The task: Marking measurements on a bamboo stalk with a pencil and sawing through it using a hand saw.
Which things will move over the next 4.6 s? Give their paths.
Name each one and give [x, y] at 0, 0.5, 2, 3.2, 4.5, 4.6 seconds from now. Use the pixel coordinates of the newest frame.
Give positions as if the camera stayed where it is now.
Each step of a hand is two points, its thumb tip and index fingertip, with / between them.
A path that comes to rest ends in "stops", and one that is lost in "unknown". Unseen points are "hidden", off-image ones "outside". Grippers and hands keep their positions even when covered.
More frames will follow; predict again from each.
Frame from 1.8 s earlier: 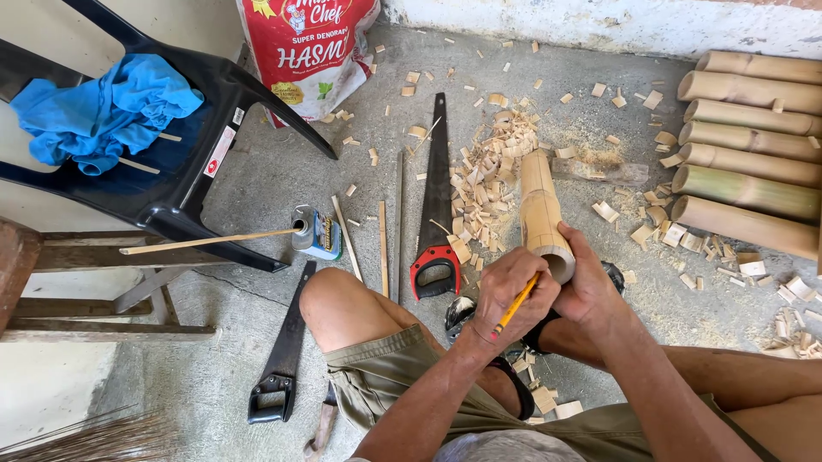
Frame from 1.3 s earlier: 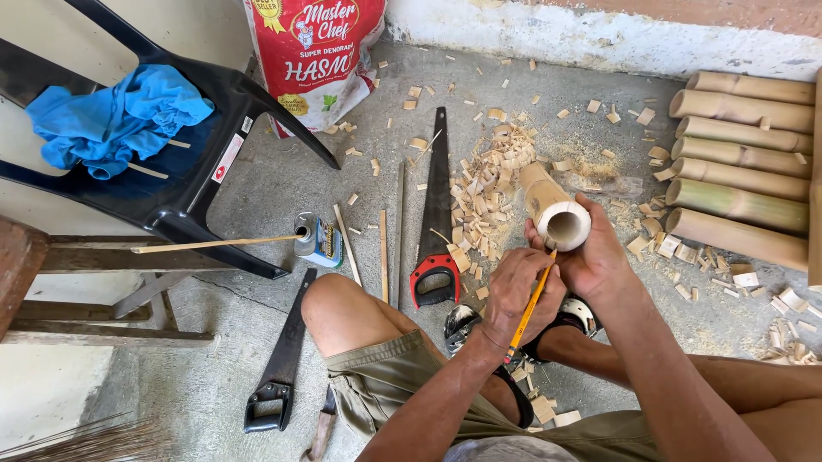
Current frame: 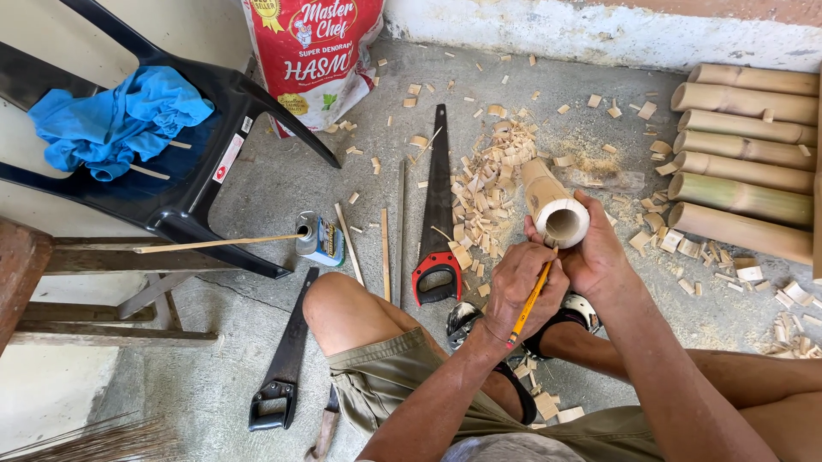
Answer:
bamboo tube with dark streak: [551, 200] [554, 200] [537, 231] [541, 237] stops
yellow pencil: [532, 298] [515, 301] [481, 281] [497, 270] [506, 270] [508, 270]
left hand: [556, 262]/[550, 253] [546, 267]/[541, 261] [514, 260]/[515, 252] [536, 279]/[534, 282] [548, 286]/[545, 287] [547, 287]/[545, 288]
right hand: [580, 192]/[543, 201] [581, 197]/[546, 202] [545, 243]/[534, 250] [554, 254]/[531, 264] [549, 257]/[527, 270] [550, 259]/[528, 270]

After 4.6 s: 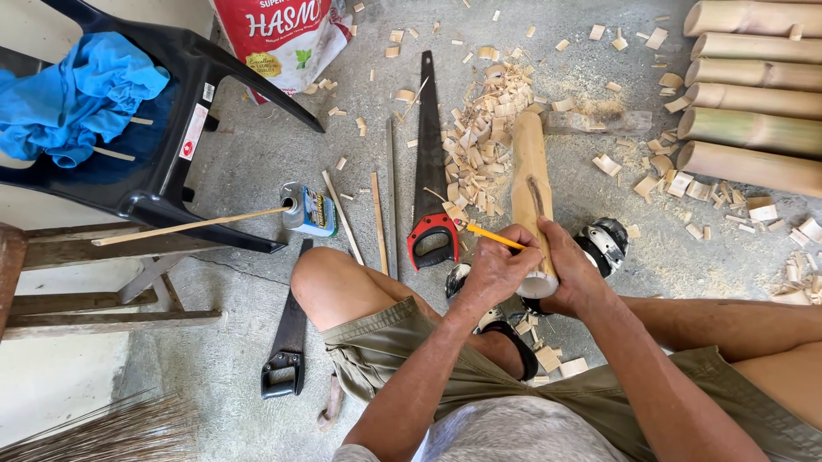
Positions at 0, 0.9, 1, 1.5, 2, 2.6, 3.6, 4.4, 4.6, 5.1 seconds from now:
bamboo tube with dark streak: [532, 200] [530, 198] [532, 195] [529, 200] [530, 199] [532, 200] [528, 128] [535, 205] stops
yellow pencil: [496, 237] [491, 249] [467, 250] [470, 248] [468, 254] [449, 265] [481, 146] [455, 250] [472, 245] [483, 235]
left hand: [537, 252]/[535, 254] [532, 269]/[529, 273] [520, 259]/[517, 257] [514, 248]/[513, 248] [514, 256]/[513, 258] [493, 270]/[493, 267] [553, 151]/[518, 87] [503, 240]/[509, 229] [518, 243]/[521, 240] [528, 245]/[530, 246]
right hand: [542, 220]/[519, 233] [540, 219]/[523, 230] [544, 214]/[525, 231] [546, 217]/[528, 224] [547, 216]/[528, 224] [547, 212]/[525, 223] [507, 209]/[537, 175] [548, 206]/[527, 218] [549, 215]/[528, 227] [549, 217]/[527, 230]

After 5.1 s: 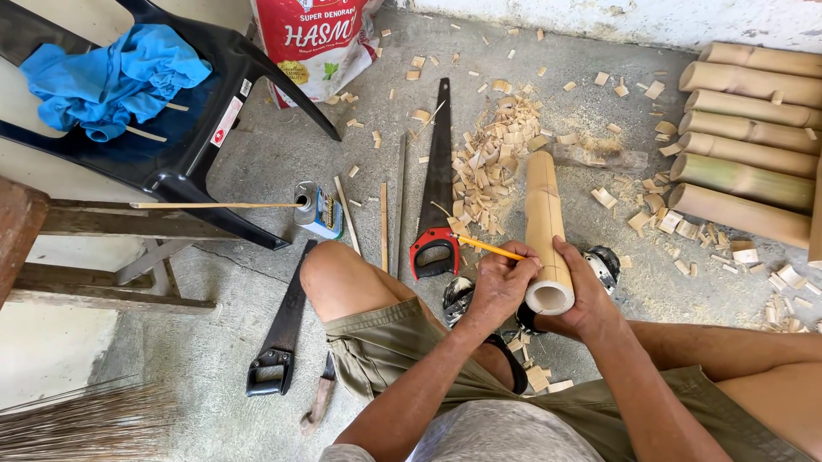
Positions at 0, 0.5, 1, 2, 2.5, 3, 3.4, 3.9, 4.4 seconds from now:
bamboo tube with dark streak: [545, 228] [545, 230] [547, 231] [543, 233] [542, 235] [521, 226] [530, 227] [532, 220] [534, 212]
yellow pencil: [493, 249] [492, 253] [487, 258] [512, 252] [512, 263] [482, 291] [496, 286] [498, 275] [493, 275]
left hand: [535, 262]/[537, 263] [534, 269]/[538, 274] [528, 277]/[533, 279] [546, 271]/[548, 273] [538, 291]/[541, 293] [519, 282]/[510, 284] [524, 275]/[525, 285] [523, 260]/[524, 270] [515, 252]/[508, 252]
right hand: [556, 239]/[533, 250] [556, 242]/[536, 253] [558, 243]/[536, 255] [551, 249]/[528, 261] [549, 253]/[528, 269] [533, 261]/[546, 254] [539, 236]/[521, 250] [545, 224]/[532, 233] [553, 215]/[533, 222]

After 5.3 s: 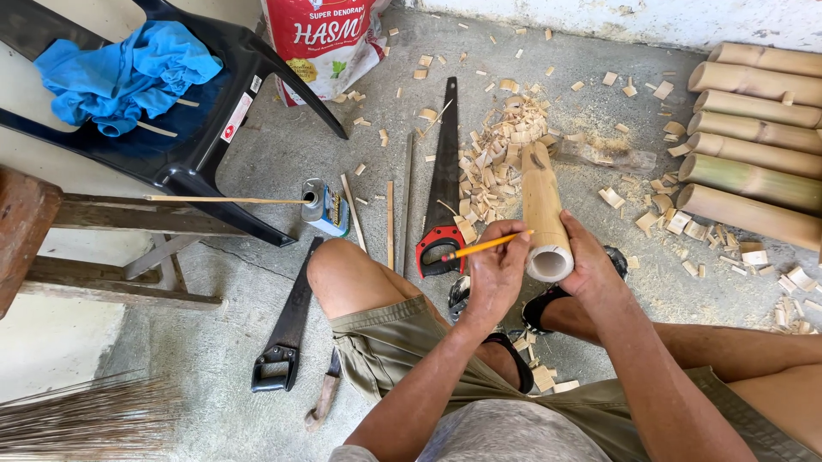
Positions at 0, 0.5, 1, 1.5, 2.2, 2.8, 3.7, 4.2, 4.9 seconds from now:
yellow pencil: [485, 245] [505, 214] [505, 213] [503, 216] [501, 217] [501, 221] [519, 217] [509, 228] [481, 238]
left hand: [523, 235]/[524, 229] [543, 230]/[544, 232] [543, 228]/[543, 233] [541, 232]/[542, 237] [540, 233]/[542, 237] [539, 237]/[541, 243] [555, 236]/[550, 245] [544, 248]/[545, 252] [524, 240]/[523, 240]

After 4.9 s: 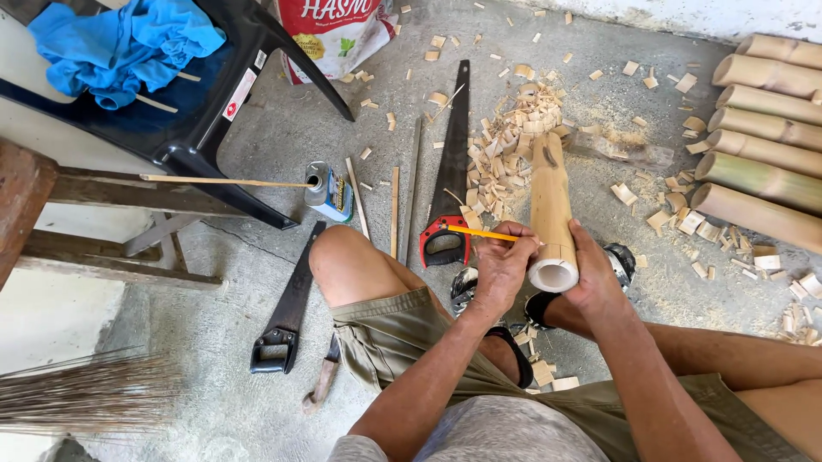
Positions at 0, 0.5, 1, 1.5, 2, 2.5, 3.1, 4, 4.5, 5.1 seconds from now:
bamboo tube with dark streak: [551, 210] [550, 209] [550, 209] [550, 210] [551, 208] [551, 213] [634, 112] outside [798, 302] [811, 307]
yellow pencil: [489, 234] [489, 231] [489, 234] [490, 232] [489, 238] [463, 270] [423, 286] [605, 181] [611, 172] [559, 194]
weathered wood block: [620, 150] [620, 150] [620, 150] [620, 150] [620, 150] [620, 150] [634, 148] [656, 145] [652, 143] [582, 160]
left hand: [534, 238]/[533, 237] [534, 237]/[534, 237] [535, 241]/[536, 242] [534, 238]/[535, 240] [534, 246]/[536, 248] [510, 282]/[511, 284] [455, 257]/[466, 253] [601, 164]/[607, 140] [633, 164]/[615, 159] [577, 180]/[564, 183]
right hand: [574, 222]/[554, 224] [574, 222]/[555, 223] [575, 221]/[553, 222] [576, 221]/[555, 221] [575, 220]/[554, 223] [571, 216]/[543, 222] [602, 163]/[628, 138] [804, 258]/outside [761, 301]/[803, 291] [774, 311]/outside

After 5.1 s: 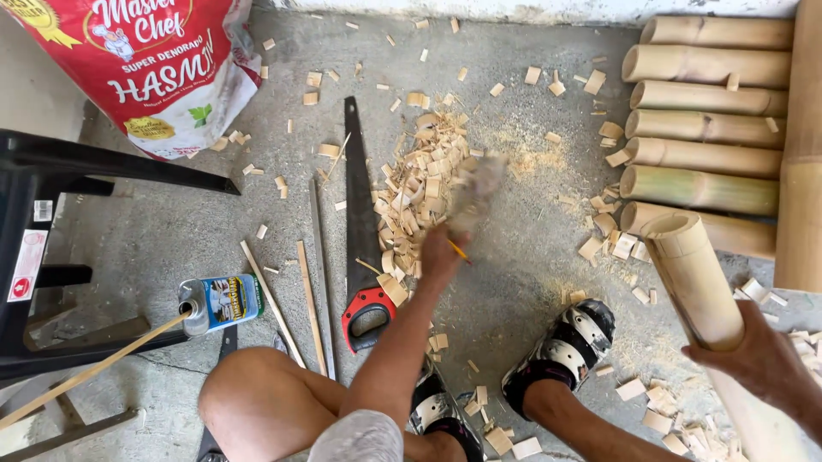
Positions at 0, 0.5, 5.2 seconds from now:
bamboo tube with dark streak: [719, 340] [665, 281] outside
yellow pencil: [457, 249] [497, 271] hidden
weathered wood block: [475, 203] [504, 213] hidden
left hand: [471, 233]/[462, 233] [503, 253]/[481, 245] [241, 321]/[123, 349]
right hand: [684, 352]/[730, 315] [631, 302]/[656, 256] [382, 148]/[386, 94]

